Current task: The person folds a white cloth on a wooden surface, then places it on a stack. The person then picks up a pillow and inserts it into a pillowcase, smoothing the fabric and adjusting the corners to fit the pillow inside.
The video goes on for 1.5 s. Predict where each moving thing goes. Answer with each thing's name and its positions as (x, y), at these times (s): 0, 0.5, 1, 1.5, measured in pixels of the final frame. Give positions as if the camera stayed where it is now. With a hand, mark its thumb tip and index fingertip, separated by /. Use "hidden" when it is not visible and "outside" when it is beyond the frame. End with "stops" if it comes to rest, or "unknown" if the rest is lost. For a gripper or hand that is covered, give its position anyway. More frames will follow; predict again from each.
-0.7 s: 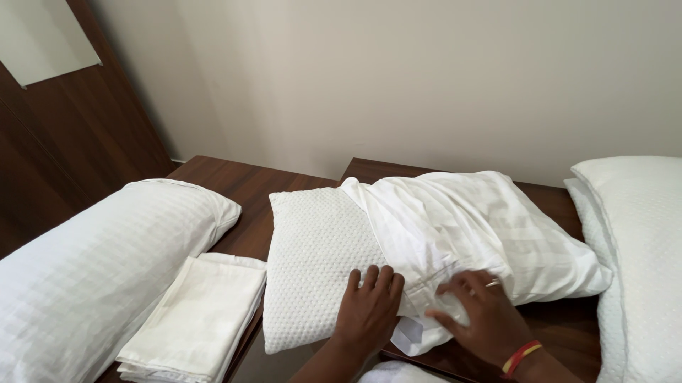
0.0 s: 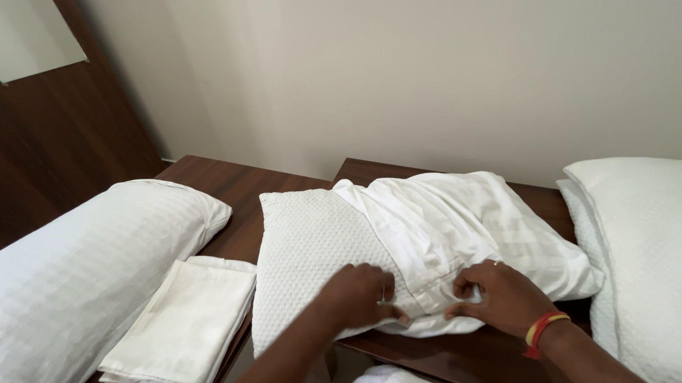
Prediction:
left hand: (398, 312)/(385, 296) (370, 276)/(356, 232) (374, 282)/(355, 234) (377, 278)/(357, 214)
right hand: (468, 286)/(468, 280) (432, 227)/(433, 221) (479, 206)/(483, 207) (409, 198)/(420, 191)

